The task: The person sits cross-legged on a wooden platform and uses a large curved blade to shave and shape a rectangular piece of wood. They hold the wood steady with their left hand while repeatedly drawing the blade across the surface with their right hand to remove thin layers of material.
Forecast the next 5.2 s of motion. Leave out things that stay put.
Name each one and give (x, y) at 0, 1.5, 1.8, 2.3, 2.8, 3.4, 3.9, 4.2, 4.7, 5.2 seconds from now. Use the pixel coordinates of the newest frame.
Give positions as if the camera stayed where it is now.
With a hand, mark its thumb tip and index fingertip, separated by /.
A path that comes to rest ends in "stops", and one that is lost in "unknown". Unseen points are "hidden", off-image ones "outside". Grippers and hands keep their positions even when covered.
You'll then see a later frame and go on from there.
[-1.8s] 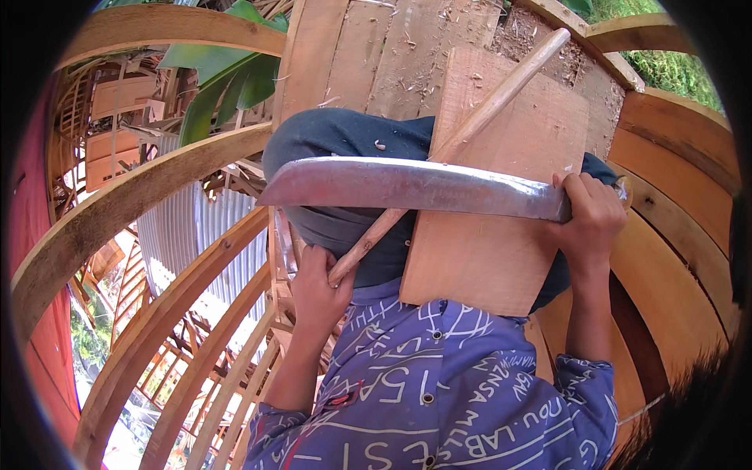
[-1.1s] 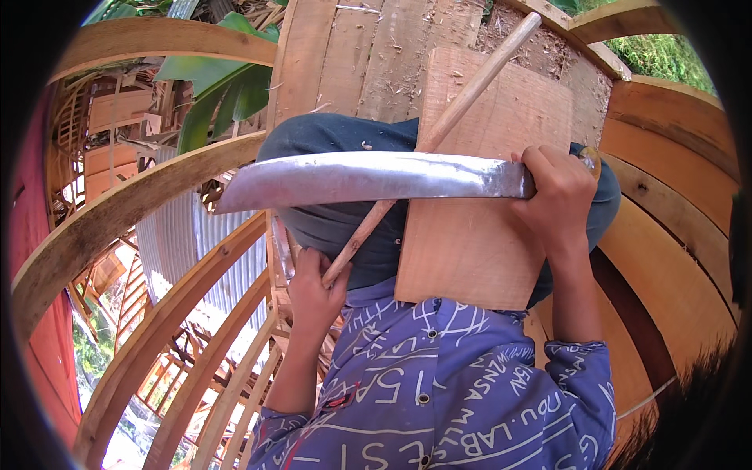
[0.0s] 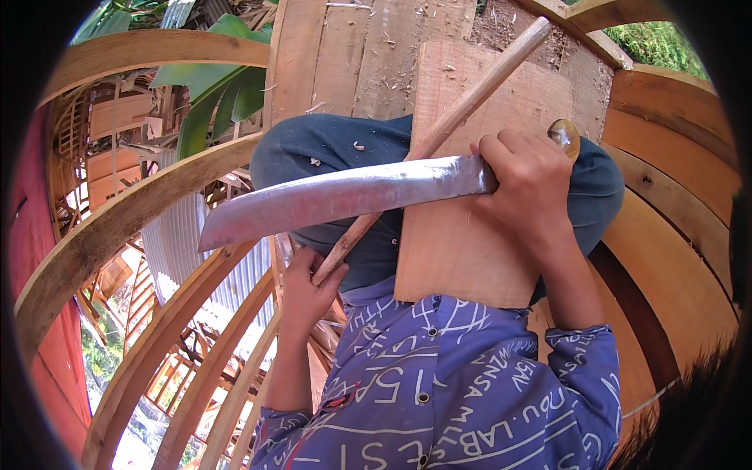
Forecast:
large curved machete: (394, 187) (396, 163) (544, 50) (524, 58) (427, 83) (489, 57) (443, 59) (392, 152) (389, 183) (410, 155)
long carved wooden stick: (425, 148) (425, 134) (423, 142) (410, 139) (404, 143) (406, 141) (408, 143) (410, 133) (423, 142) (424, 128)
left hand: (345, 268)/(322, 273) (349, 266)/(326, 266) (353, 266)/(327, 271) (353, 263)/(328, 270) (350, 263)/(330, 270) (351, 262)/(333, 271) (354, 268)/(337, 270) (353, 271)/(336, 272) (366, 271)/(341, 266) (366, 269)/(341, 264)
right hand: (486, 166)/(493, 155) (513, 153)/(518, 149) (589, 134)/(595, 123) (579, 127)/(587, 123) (554, 136)/(559, 122) (565, 133)/(573, 126) (560, 134)/(565, 123) (522, 158)/(530, 151) (520, 172)/(526, 167) (538, 158)/(543, 146)

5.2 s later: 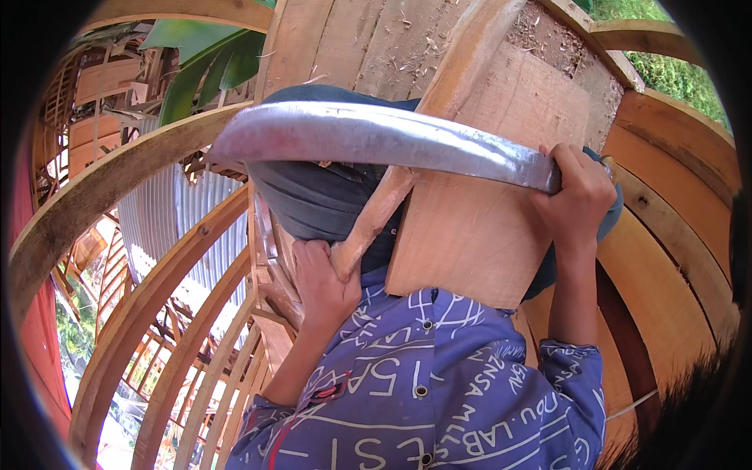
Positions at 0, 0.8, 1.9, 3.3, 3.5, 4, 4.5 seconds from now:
large curved machete: (417, 141) (473, 68) (556, 47) (439, 94) (516, 14) (491, 33) (499, 30)
long carved wooden stick: (432, 115) (430, 127) (429, 105) (420, 119) (447, 110) (461, 125) (463, 128)
right hand: (548, 164)/(556, 154) (568, 165)/(574, 153) (605, 140)/(610, 134) (551, 101)/(557, 105) (594, 104)/(600, 106) (588, 106)/(595, 115) (595, 114)/(603, 121)

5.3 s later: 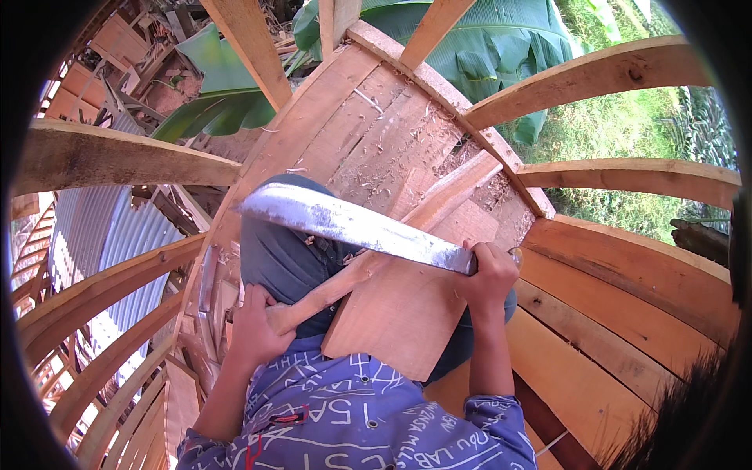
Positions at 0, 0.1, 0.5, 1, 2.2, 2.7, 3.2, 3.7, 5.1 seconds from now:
large curved machete: (382, 234) (410, 218) (433, 185) (454, 170) (366, 233) (384, 219) (413, 200) (475, 173) (460, 156)
long carved wooden stick: (397, 241) (393, 244) (395, 234) (396, 235) (392, 237) (390, 241) (389, 240) (389, 237) (367, 213)
left hand: (291, 329)/(270, 303) (292, 329)/(270, 302) (291, 327)/(271, 301) (291, 326)/(271, 299) (294, 326)/(272, 300) (292, 327)/(271, 301) (290, 326)/(269, 301) (283, 325)/(267, 300) (266, 324)/(253, 301)
right hand: (475, 248)/(481, 255) (494, 234)/(500, 246) (496, 249)/(501, 255) (509, 248)/(514, 250) (460, 253)/(470, 267) (470, 261)/(477, 269) (480, 261)/(486, 267) (502, 252)/(506, 256) (501, 231)/(504, 232)

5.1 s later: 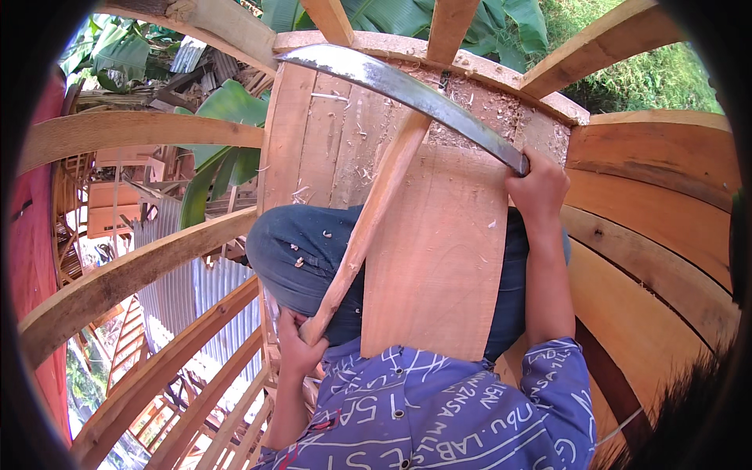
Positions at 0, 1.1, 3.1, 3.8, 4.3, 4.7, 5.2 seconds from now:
large curved machete: (429, 102) (401, 132) (500, 94) (424, 105) (424, 98) (431, 80) (457, 83)
long carved wooden stick: (378, 200) (362, 199) (365, 197) (346, 195) (352, 201) (374, 195) (391, 202)
left hand: (319, 336)/(302, 320) (324, 331)/(299, 310) (318, 334)/(292, 301) (301, 331)/(297, 314) (305, 318)/(305, 312) (315, 317)/(309, 312) (318, 320)/(307, 312)
right hand: (516, 162)/(521, 162) (498, 165)/(506, 164) (526, 162)/(533, 163) (505, 160)/(513, 160) (495, 183)/(506, 180) (471, 195)/(479, 205) (480, 214)/(484, 229)

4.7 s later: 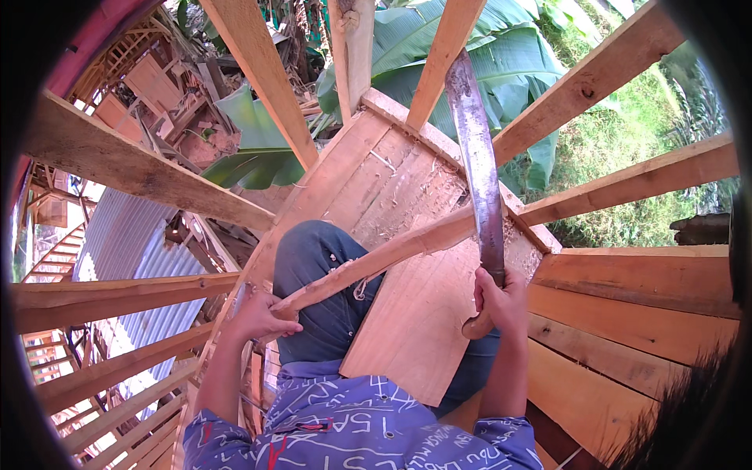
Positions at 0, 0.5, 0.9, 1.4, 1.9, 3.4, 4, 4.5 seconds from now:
large curved machete: (482, 188) (496, 196) (491, 202) (463, 219) (478, 211) (461, 234) (447, 234) (432, 235)
right hand: (476, 270)/(477, 280) (480, 283)/(477, 296) (475, 301)/(474, 312) (456, 317)/(458, 322) (471, 307)/(471, 319) (465, 327)/(465, 335) (461, 328)/(463, 335) (452, 339)/(457, 342)

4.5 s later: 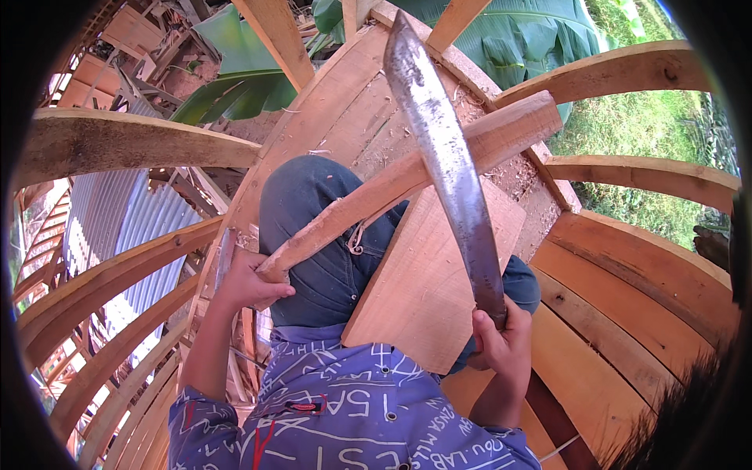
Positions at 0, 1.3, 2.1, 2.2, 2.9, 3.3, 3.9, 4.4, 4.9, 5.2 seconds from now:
large curved machete: (456, 182) (527, 186) (491, 188) (454, 198) (522, 184) (466, 169) (396, 203) (399, 232) (408, 204) (404, 242)
long carved wooden stick: (402, 180) (403, 182) (396, 173) (393, 173) (398, 174) (410, 211) (385, 248) (379, 253) stops
left hand: (291, 295)/(278, 280) (289, 296)/(274, 283) (289, 296)/(275, 287) (290, 296)/(275, 285) (293, 293)/(279, 281) (299, 294)/(278, 284) (285, 317)/(265, 313) stops
right hand: (472, 313)/(475, 314) (508, 305)/(504, 311) (477, 315)/(479, 314) (471, 321)/(475, 319) (483, 307)/(487, 307) (468, 289)/(477, 282) (473, 278)/(483, 265) (488, 252)/(494, 262) (495, 261)/(502, 268) (488, 261)/(495, 268)

